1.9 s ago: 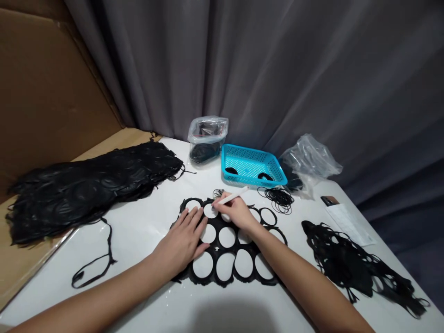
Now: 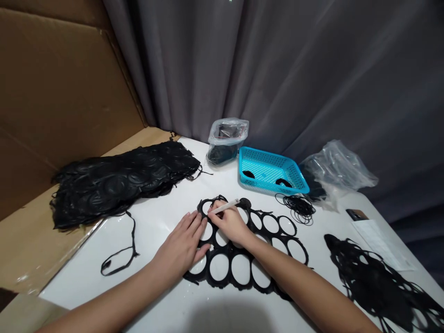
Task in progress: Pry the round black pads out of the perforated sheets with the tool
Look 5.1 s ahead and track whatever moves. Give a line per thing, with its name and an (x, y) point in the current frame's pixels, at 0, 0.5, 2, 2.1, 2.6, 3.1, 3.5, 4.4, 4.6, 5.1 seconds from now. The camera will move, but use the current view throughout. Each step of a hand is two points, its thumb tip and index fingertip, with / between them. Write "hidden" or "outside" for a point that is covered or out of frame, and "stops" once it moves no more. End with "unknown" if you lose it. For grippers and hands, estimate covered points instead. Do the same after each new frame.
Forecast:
white-handled prying tool: (225, 206) (292, 185) (218, 235) (209, 263) (272, 191) (272, 194) (242, 222) (277, 187) (261, 200) (238, 258)
bunch of thin black rubber rings: (220, 202) (267, 182) (204, 225) (198, 230) (248, 196) (244, 197) (226, 214) (256, 188) (240, 208) (223, 244)
left hand: (211, 244)/(208, 220) (211, 245)/(210, 222) (196, 280)/(203, 261) (196, 281)/(204, 261) (209, 218)/(213, 217) (214, 196)/(218, 195) (210, 256)/(222, 236) (210, 265)/(219, 239) (208, 276)/(219, 250) (208, 302)/(217, 273)
right hand: (210, 214)/(213, 218) (263, 179)/(266, 185) (202, 242)/(203, 250) (203, 243)/(201, 251) (252, 188)/(255, 188) (248, 191)/(252, 193) (225, 230)/(230, 235) (255, 185)/(258, 193) (240, 206)/(246, 209) (219, 266)/(224, 273)

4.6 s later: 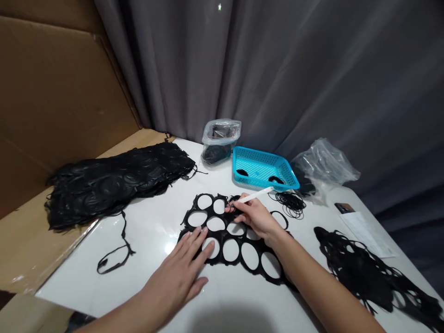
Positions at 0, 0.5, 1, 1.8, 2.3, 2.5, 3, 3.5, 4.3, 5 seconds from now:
white-handled prying tool: (253, 195) (232, 251) (232, 280) (209, 242) (209, 246) (210, 245) (200, 266) (270, 234) (317, 185) (327, 324)
black perforated rubber sheet: (243, 239) (243, 239) (243, 239) (243, 239) (243, 239) (243, 239) (243, 239) (234, 232) (242, 227) (240, 229)
bunch of thin black rubber rings: (234, 203) (218, 238) (217, 240) (198, 235) (197, 235) (197, 236) (188, 241) (249, 250) (294, 191) hidden
left hand: (204, 270)/(214, 245) (204, 294)/(213, 266) (200, 291)/(210, 267) (188, 291)/(190, 262) (186, 291)/(191, 263) (186, 291)/(190, 263) (182, 288)/(190, 265) (189, 236)/(193, 234) (251, 240)/(264, 220) (200, 264)/(208, 254)
right hand: (233, 201)/(240, 205) (215, 259)/(219, 265) (225, 247)/(222, 253) (193, 254)/(202, 259) (192, 255)/(196, 262) (193, 255)/(196, 261) (202, 248)/(193, 253) (255, 243)/(265, 246) (297, 190)/(301, 192) (321, 301)/(312, 305)

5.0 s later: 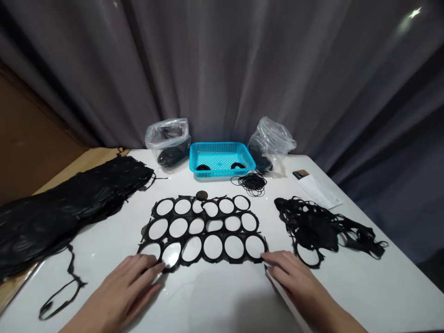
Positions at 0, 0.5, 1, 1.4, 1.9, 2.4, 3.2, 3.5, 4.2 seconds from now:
white-handled prying tool: (281, 291) (309, 266) (309, 231) (261, 203) (264, 205) (253, 226) (262, 204) (263, 203) (294, 180)
left hand: (155, 280)/(165, 267) (132, 272)/(140, 272) unknown
right hand: (276, 272)/(268, 279) (283, 249)/(277, 253) (280, 230)/(279, 239) (247, 208)/(247, 210) (249, 208)/(250, 213) (246, 215)/(242, 216) (248, 208)/(250, 213) (248, 207)/(250, 212) (279, 182)/(277, 184)

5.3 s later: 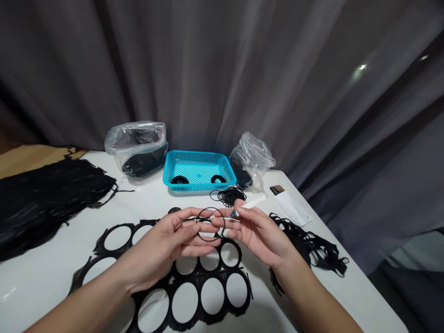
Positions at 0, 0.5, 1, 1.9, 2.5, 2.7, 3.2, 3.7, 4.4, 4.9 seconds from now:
white-handled prying tool: (250, 204) (253, 205) (245, 213) (270, 264) (254, 285) (255, 285) (271, 265) (268, 274) (270, 260) (258, 280)
bunch of thin black rubber rings: (210, 224) (211, 224) (211, 225) (213, 237) (216, 231) stops
left hand: (208, 221)/(215, 215) (207, 221)/(209, 207) (215, 240)/(212, 235) (217, 235)/(212, 240) (215, 235)/(214, 242) stops
right hand: (236, 209)/(238, 209) (232, 213)/(234, 219) (227, 216)/(222, 221) (221, 245)/(219, 248) (222, 253)/(208, 247) (222, 249)/(210, 246) (224, 242)/(224, 247) (222, 246)/(219, 253) (223, 245)/(223, 250) (223, 240)/(216, 247)

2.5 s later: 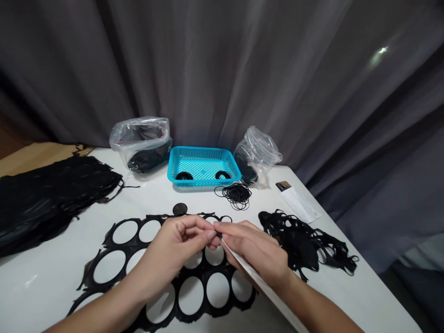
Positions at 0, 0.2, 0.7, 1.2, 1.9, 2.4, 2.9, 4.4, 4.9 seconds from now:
white-handled prying tool: (260, 282) (261, 282) (278, 263) (275, 272) (276, 258) (264, 278) (272, 217) (232, 229) (226, 246)
bunch of thin black rubber rings: (221, 228) (223, 227) (222, 228) (222, 226) (222, 227) (221, 228) (224, 226) (223, 222) (219, 219)
left hand: (220, 231)/(218, 238) (219, 231)/(218, 240) (219, 229)/(218, 241) (218, 230)/(217, 240) (218, 229)/(215, 243) (218, 228)/(217, 241) (220, 227)/(218, 237) (208, 270)/(216, 249) (207, 269)/(216, 250)
right hand: (226, 250)/(213, 244) (227, 245)/(215, 242) (229, 239)/(228, 244) (227, 243)/(223, 249) (227, 241)/(228, 247) (228, 236)/(220, 243) (236, 212)/(241, 221) (214, 235)/(217, 239) (221, 227)/(217, 229)

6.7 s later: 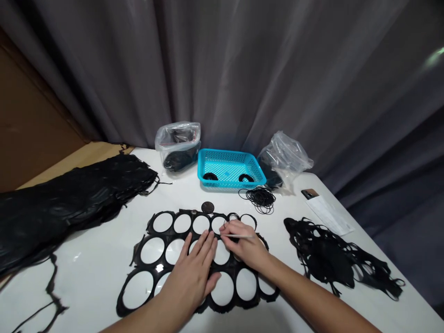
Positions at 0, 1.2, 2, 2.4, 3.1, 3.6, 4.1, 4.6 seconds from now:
white-handled prying tool: (237, 236) (245, 203) (291, 223) (287, 251) (285, 259) (325, 225) (302, 305) (298, 312)
bunch of thin black rubber rings: (231, 218) (231, 219) (270, 222) (269, 240) (270, 242) (305, 213) (278, 270) (276, 273)
left hand: (217, 269)/(221, 242) (214, 270)/(218, 242) (216, 260)/(221, 237) (253, 303)/(262, 273) (250, 301)/(263, 274) (247, 302)/(262, 276) (244, 310)/(267, 291) (243, 308)/(267, 292)
right hand: (222, 237)/(220, 241) (236, 214)/(238, 211) (281, 218)/(286, 219) (263, 252)/(263, 256) (264, 255)/(263, 262) (305, 215)/(303, 219) (275, 291)/(277, 298) (272, 294)/(274, 305)

